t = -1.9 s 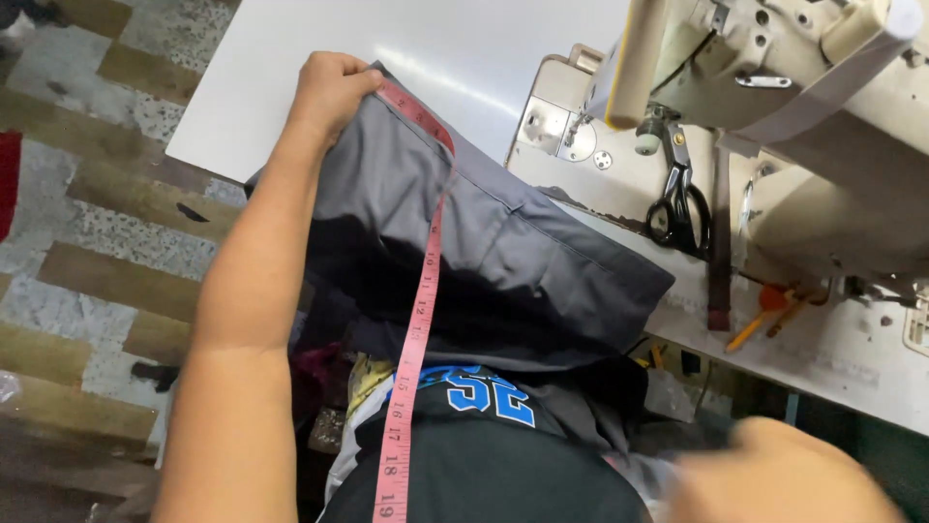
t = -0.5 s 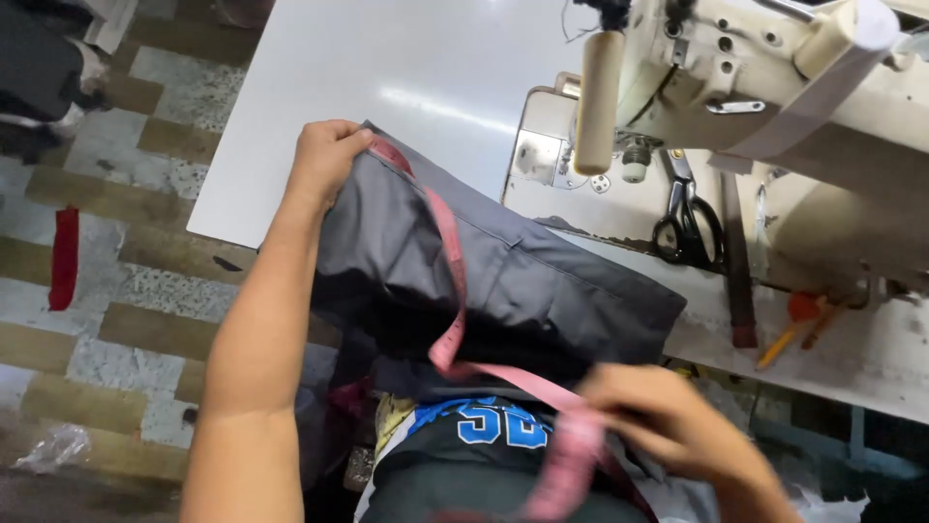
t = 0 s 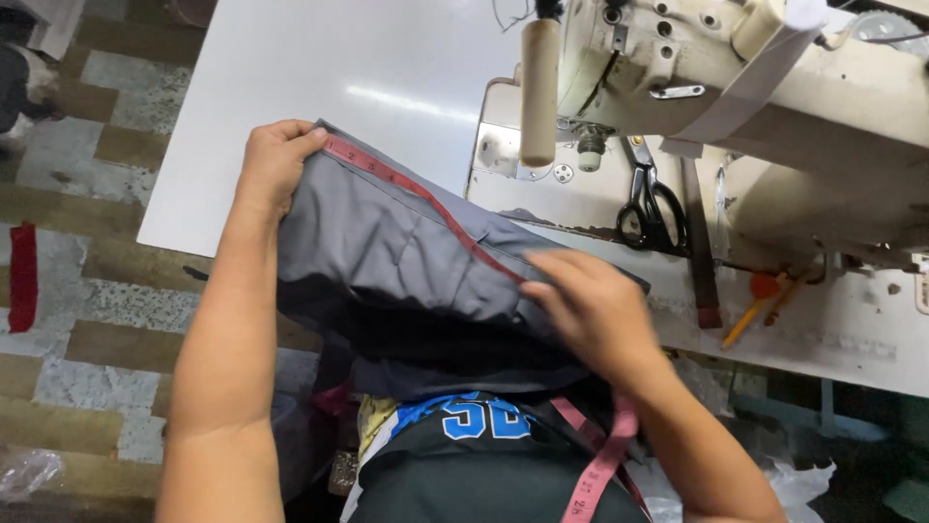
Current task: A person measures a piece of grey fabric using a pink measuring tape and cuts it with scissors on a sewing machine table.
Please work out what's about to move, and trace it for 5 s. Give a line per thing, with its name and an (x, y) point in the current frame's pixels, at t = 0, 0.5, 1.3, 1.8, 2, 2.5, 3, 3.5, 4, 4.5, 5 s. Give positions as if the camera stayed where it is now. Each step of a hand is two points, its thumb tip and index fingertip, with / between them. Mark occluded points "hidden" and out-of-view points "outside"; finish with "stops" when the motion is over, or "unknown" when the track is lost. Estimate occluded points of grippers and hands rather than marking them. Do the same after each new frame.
pink measuring tape: (479, 253) (487, 248) (499, 221) (498, 219) (497, 219) (535, 276) (572, 414) (566, 452) (566, 452) (594, 427) (545, 387)
light grey garment: (428, 276) (431, 265) (443, 255) (447, 255) (446, 254) (409, 256) (372, 197) (325, 122) (356, 71) stops
dark grey garment: hidden hidden hidden hidden hidden hidden hidden (576, 364) (598, 407) (483, 230) (457, 229)
left hand: (327, 133)/(327, 133) (321, 129)/(322, 122) (264, 118)/(251, 102) (270, 110)/(264, 106) (273, 114)/(259, 106) (293, 150)/(273, 99) unknown
right hand: (531, 290)/(529, 255) (568, 302)/(557, 244) (656, 278)/(624, 266) (644, 277)/(621, 260) (651, 277)/(623, 260) (673, 376)/(640, 373) (604, 416)/(585, 418) (563, 371)/(581, 357) (637, 430)/(634, 419) (623, 360)/(605, 322) (551, 353)/(564, 344)

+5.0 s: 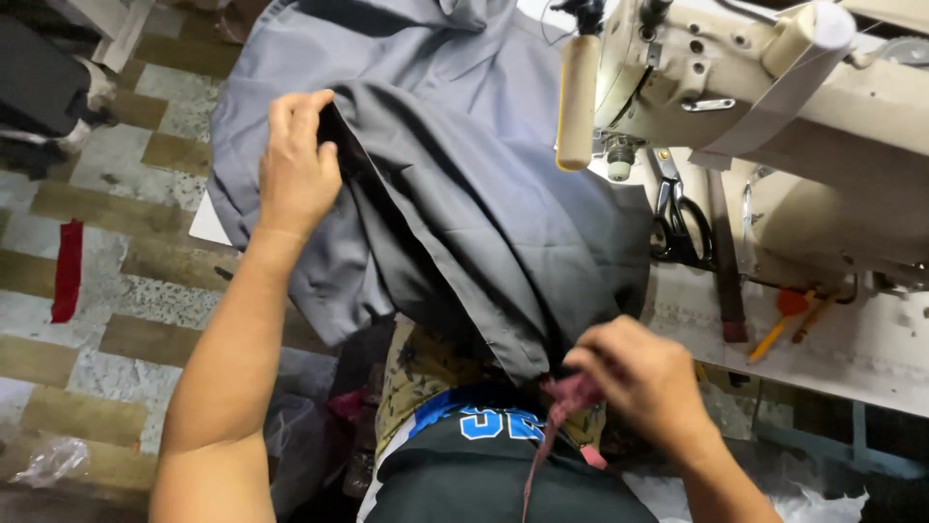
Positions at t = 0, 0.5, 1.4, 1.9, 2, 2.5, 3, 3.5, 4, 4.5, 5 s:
pink measuring tape: (563, 398) (544, 448) (655, 418) (672, 416) (678, 421) (680, 420) (629, 383) (591, 350) (535, 254) (533, 264) (528, 254)
dark grey garment: (486, 232) (470, 240) (506, 297) (505, 290) (494, 280) (501, 291) (518, 238) (518, 238) (485, 282) (492, 289) (487, 283)
left hand: (324, 150)/(324, 95) (288, 117)/(303, 99) (393, 161)/(391, 144) (362, 181)/(349, 166) (354, 171)/(348, 144) (405, 180)/(408, 146) (630, 347)/(637, 327) (512, 329)/(531, 324) (347, 172)/(351, 159) (351, 172)/(348, 151) (340, 160)/(337, 143)
right hand: (575, 355)/(588, 347) (547, 374)/(532, 359) (696, 296)/(716, 277) (672, 302)/(701, 296) (685, 298)/(710, 295) (698, 329)/(714, 302) (735, 332)/(759, 327) (672, 343)/(674, 324) (644, 285)/(644, 292) (652, 291)/(646, 257) (698, 294)/(688, 277)

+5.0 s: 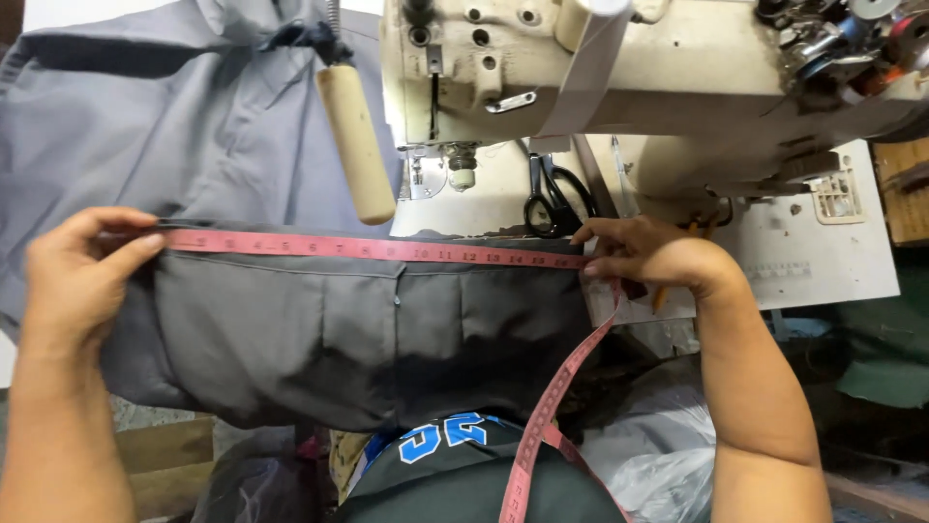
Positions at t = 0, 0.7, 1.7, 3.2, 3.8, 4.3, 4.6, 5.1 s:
pink measuring tape: (436, 253) (430, 251) (426, 248) (475, 270) (435, 273) (439, 296) (395, 290) (393, 289)
light grey garment: (196, 131) (196, 131) (196, 131) (196, 131) (88, 194) (163, 266) (144, 267) (149, 258)
left hand: (164, 238)/(151, 220) (135, 241)/(115, 218) (146, 236)/(99, 221) (233, 113)/(230, 116) (1, 189)/(4, 149) (155, 315)/(143, 305) (187, 314)/(187, 297) (200, 314)/(170, 293)
right hand: (587, 272)/(576, 253) (587, 255)/(573, 249) (582, 254)/(570, 239) (314, 232)/(323, 230) (316, 244)/(316, 249) (287, 291)/(281, 288) (204, 309)/(207, 301) (204, 310)/(214, 304)

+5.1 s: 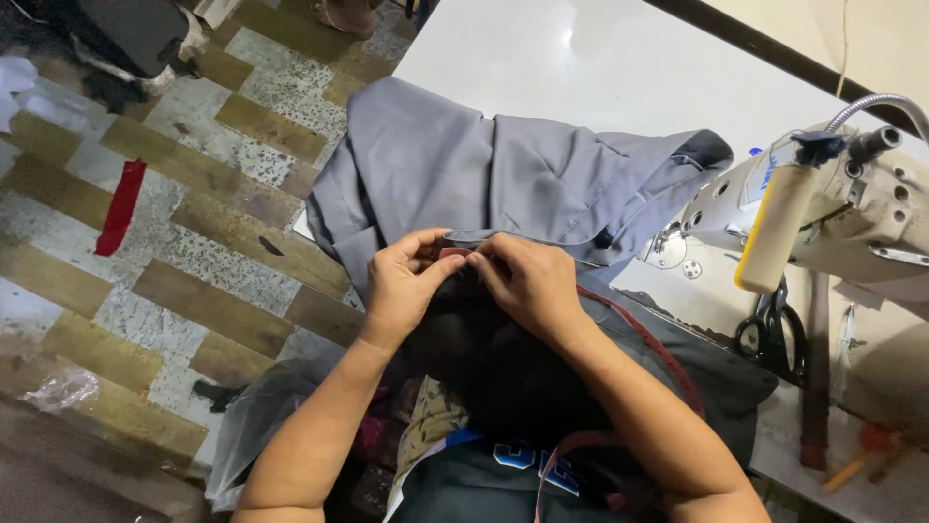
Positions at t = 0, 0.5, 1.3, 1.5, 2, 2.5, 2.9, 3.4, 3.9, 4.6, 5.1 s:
pink measuring tape: (639, 328) (503, 258) (578, 355) (519, 269) (522, 266) (536, 247) (535, 241) (535, 241) (537, 237) (536, 234) (623, 391)
light grey garment: (486, 203) (476, 204) (474, 191) (477, 193) (496, 187) (495, 181) (493, 180) (493, 178) (494, 178) (494, 179) (530, 202)
left hand: (467, 259)/(452, 231) (380, 225)/(381, 211) (275, 159)/(264, 144) (293, 125)/(281, 104) (305, 115)/(285, 105) (302, 114)/(292, 100) (284, 110)/(265, 102) (295, 107)/(275, 106) (294, 98)/(274, 99) (308, 86)/(286, 79) (402, 197)/(385, 113)
right hand: (475, 259)/(484, 258) (536, 282)/(537, 211) (625, 277)/(639, 257) (641, 348)/(638, 325) (666, 327)/(644, 305) (686, 307)/(668, 276) (681, 300)/(670, 286) (680, 305)/(659, 282) (677, 298)/(659, 283) (668, 299)/(652, 288) (703, 316)/(703, 301)

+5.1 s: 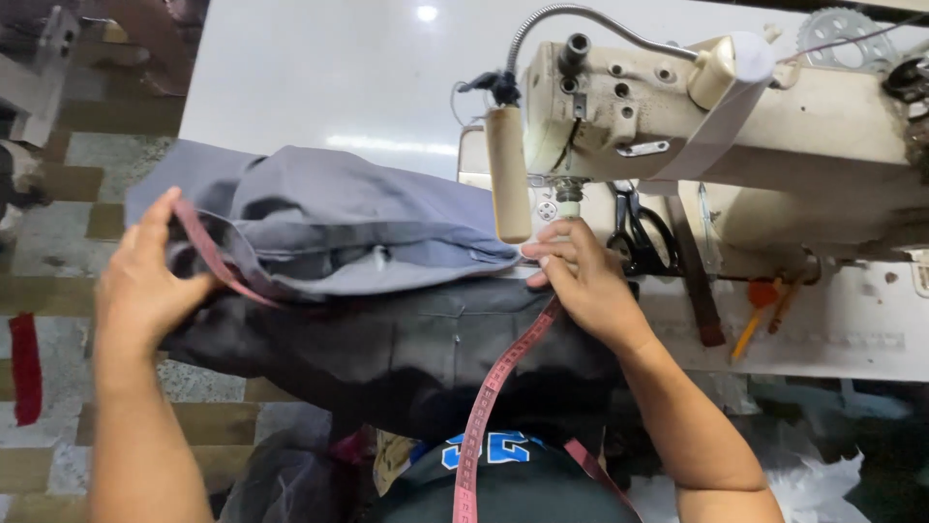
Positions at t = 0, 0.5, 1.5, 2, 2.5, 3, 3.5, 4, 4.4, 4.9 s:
pink measuring tape: (508, 360) (515, 305) (495, 324) (498, 318) (467, 319) (479, 307) (489, 301) (485, 295) stops
light grey garment: (334, 225) (331, 173) stops
dark grey garment: (428, 356) (428, 356) (458, 352) (475, 344) (461, 345) (448, 351) (416, 353) (410, 351) (401, 356) (400, 351)
left hand: (225, 266)/(167, 191) (311, 104)/(240, 45) (442, 313)/(443, 306) (378, 312)/(398, 310) (285, 327)/(261, 307) (264, 302)/(232, 290) (242, 302)/(224, 301) (237, 301)/(203, 299) (218, 305)/(179, 304) (220, 303)/(194, 309)
right hand: (549, 260)/(544, 246) (645, 333)/(621, 329) (636, 313)/(624, 295) (621, 298)/(625, 291) (622, 294)/(626, 288) (633, 311)/(617, 281) (625, 297)/(622, 291) (624, 296)/(621, 294) (615, 300)/(612, 297) (616, 302)/(609, 294)

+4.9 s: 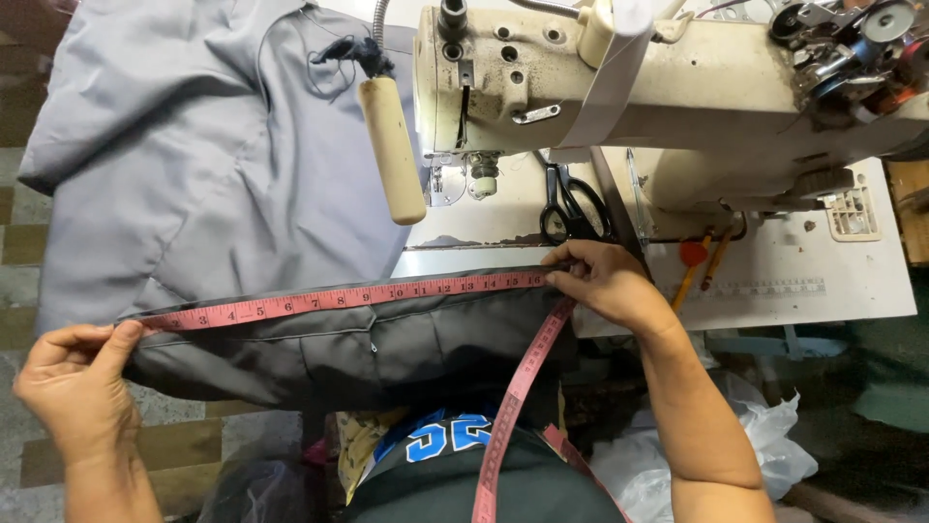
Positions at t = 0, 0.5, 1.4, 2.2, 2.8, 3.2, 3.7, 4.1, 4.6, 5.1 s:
pink measuring tape: (414, 291) (420, 293) (525, 294) outside stops
dark grey garment: (356, 349) (363, 349) (456, 358) (469, 373) (495, 374) (479, 336) (461, 339) (455, 340) (458, 347) (441, 358)
left hand: (137, 321)/(105, 331) (150, 311)/(126, 310) (512, 278)/(514, 280) (528, 303)/(523, 301) (374, 386)/(385, 390) (361, 281)/(364, 276) (364, 275)/(366, 258) (362, 278)/(361, 252) (445, 359)/(454, 361) (442, 381)/(460, 377)
right hand: (552, 279)/(546, 271) (556, 281)/(552, 277) (538, 295)/(539, 260) (641, 393)/(657, 348) (682, 265)/(682, 264) (640, 261)/(654, 238) (497, 339)/(483, 334) (482, 356)/(478, 351) (492, 346)/(485, 349) (492, 355)/(482, 357)

